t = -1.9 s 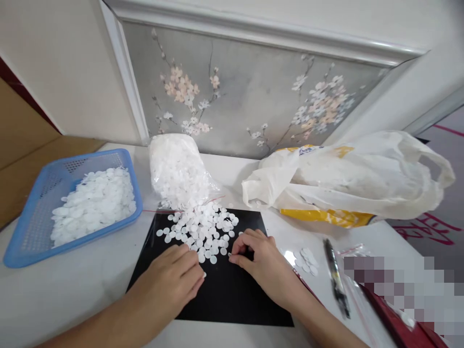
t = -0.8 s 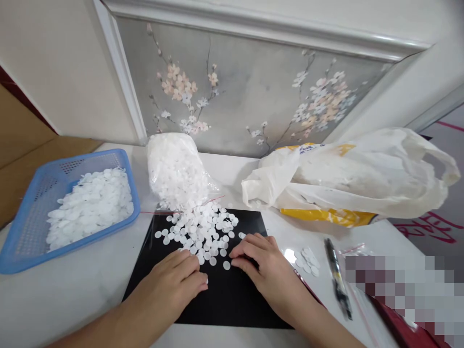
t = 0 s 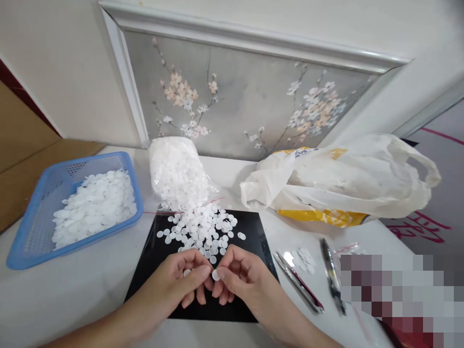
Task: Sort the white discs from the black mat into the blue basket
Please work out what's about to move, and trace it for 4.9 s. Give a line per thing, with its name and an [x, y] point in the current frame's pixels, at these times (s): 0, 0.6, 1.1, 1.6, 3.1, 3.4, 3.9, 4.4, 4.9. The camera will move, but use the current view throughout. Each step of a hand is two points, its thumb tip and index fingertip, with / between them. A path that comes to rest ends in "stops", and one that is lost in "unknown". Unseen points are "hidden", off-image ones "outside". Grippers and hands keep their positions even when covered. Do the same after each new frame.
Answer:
handful of white discs: [187, 274] [166, 244] [169, 244] [172, 244] hidden hidden hidden hidden [187, 262]
handful of white discs: [216, 275] hidden hidden hidden [219, 252] [219, 257] [230, 244] [226, 254] [221, 266]
left hand: [212, 270]/[212, 279] [178, 232]/[169, 251] [197, 254]/[198, 268] [191, 243]/[184, 249] [198, 262]/[201, 269] [195, 251]/[194, 268] [198, 256]/[198, 265] [197, 256]/[194, 269] [194, 246]/[183, 256]
right hand: [211, 263]/[222, 275] [217, 276]/[206, 287] [224, 253]/[220, 265] [218, 249]/[214, 258] [214, 238]/[220, 253] [215, 242]/[219, 255] [222, 236]/[227, 243] [217, 248]/[215, 260] [212, 249]/[211, 262]

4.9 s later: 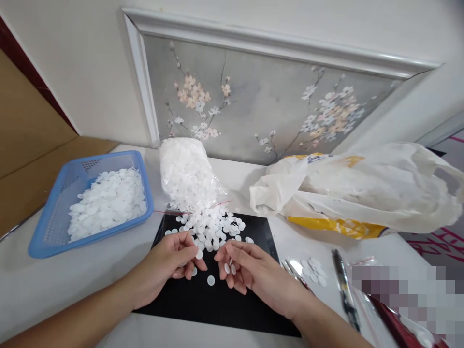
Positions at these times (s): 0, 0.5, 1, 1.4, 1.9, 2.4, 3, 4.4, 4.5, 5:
handful of white discs: [196, 261] [187, 260] [179, 259] [173, 259] [181, 262] [184, 260] [189, 257] hidden hidden [184, 255]
handful of white discs: [230, 268] hidden hidden hidden [224, 259] hidden hidden hidden hidden [228, 263]
left hand: [203, 246]/[191, 255] [194, 253]/[189, 261] [196, 252]/[192, 260] [192, 238]/[182, 249] [198, 246]/[196, 258] [187, 249]/[183, 252] [202, 258]/[191, 257] [191, 249]/[189, 256] [190, 247]/[187, 257] [205, 255]/[193, 257]
right hand: [222, 250]/[219, 264] [215, 277]/[212, 288] [212, 252]/[222, 263] [203, 267]/[201, 278] [214, 243]/[220, 253] [202, 261]/[198, 261] [212, 239]/[218, 246] [212, 252]/[213, 263] [212, 252]/[213, 261] [208, 240]/[217, 251]

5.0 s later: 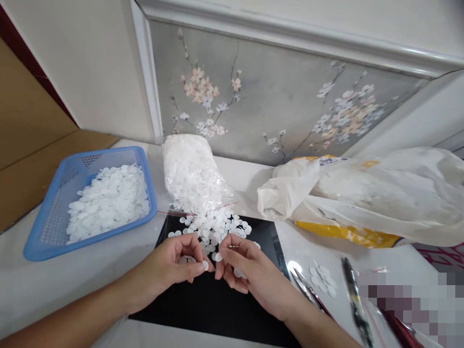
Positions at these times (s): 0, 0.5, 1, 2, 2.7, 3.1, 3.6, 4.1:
handful of white discs: [238, 272] hidden hidden hidden hidden hidden hidden [235, 260]
left hand: [213, 262]/[199, 263] [202, 241]/[205, 251] [188, 234]/[194, 241] [204, 247]/[192, 260] [202, 244]/[206, 253] [196, 239]/[200, 248] [196, 264]/[193, 277] [192, 265]/[191, 272]
right hand: [217, 246]/[225, 258] [213, 256]/[210, 254] [223, 246]/[218, 252] [223, 258]/[223, 272] [214, 256]/[222, 262] [219, 244]/[225, 265] [213, 271]/[209, 282] [213, 260]/[218, 268]

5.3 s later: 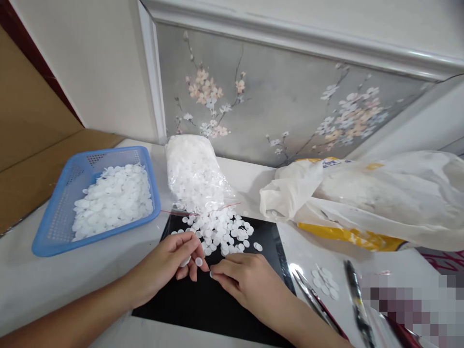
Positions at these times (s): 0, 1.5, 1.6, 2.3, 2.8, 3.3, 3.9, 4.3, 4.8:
handful of white discs: [186, 261] [187, 271] [188, 270] hidden hidden [193, 252] [194, 263] [194, 271] [195, 280]
left hand: [205, 235]/[203, 259] [210, 246]/[200, 261] [210, 248]/[200, 261] [200, 253]/[199, 259] [210, 244]/[199, 259] [198, 251]/[194, 248] [205, 253]/[202, 260] [200, 248]/[199, 260] [213, 265]/[216, 264]
right hand: [219, 273]/[212, 282] [221, 249]/[231, 257] [226, 239]/[241, 256] [219, 249]/[216, 257] [223, 235]/[232, 251] [228, 237]/[230, 246] [233, 229]/[241, 249] [226, 240]/[221, 252] [249, 216]/[240, 247]

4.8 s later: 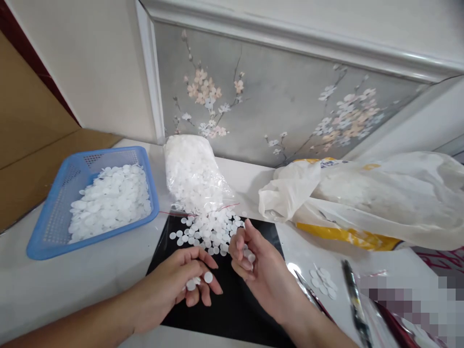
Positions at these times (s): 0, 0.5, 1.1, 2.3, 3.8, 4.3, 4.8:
handful of white discs: [194, 282] [187, 281] hidden hidden [213, 249] [213, 254] [212, 259]
left hand: [212, 267]/[215, 266] [206, 240]/[185, 277] [224, 247]/[224, 253] [226, 230]/[218, 237] [231, 230]/[223, 240] [226, 216]/[208, 242] [249, 247]/[238, 260]
right hand: [249, 217]/[239, 249] [211, 271]/[196, 281] [242, 246]/[234, 247] [236, 252]/[228, 250] [250, 234]/[254, 245] [242, 243]/[240, 252] [247, 236]/[248, 247]

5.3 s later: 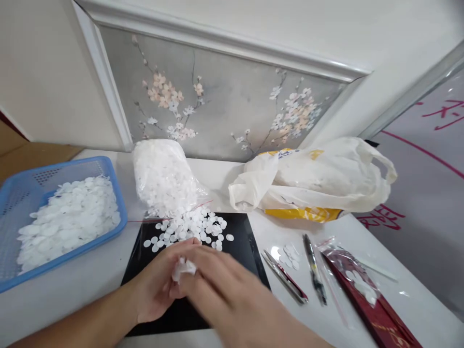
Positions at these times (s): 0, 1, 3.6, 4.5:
red and silver thread snips: [286, 276] [240, 269] hidden hidden
handful of white discs: [183, 269] [189, 261] hidden hidden
small white disc: [212, 251] [213, 258] hidden [217, 264]
left hand: [205, 241]/[200, 258] [218, 257]/[213, 264] unknown
right hand: [196, 292]/[184, 287] [232, 264]/[218, 244] [239, 249]/[239, 258] [278, 251]/[260, 230]

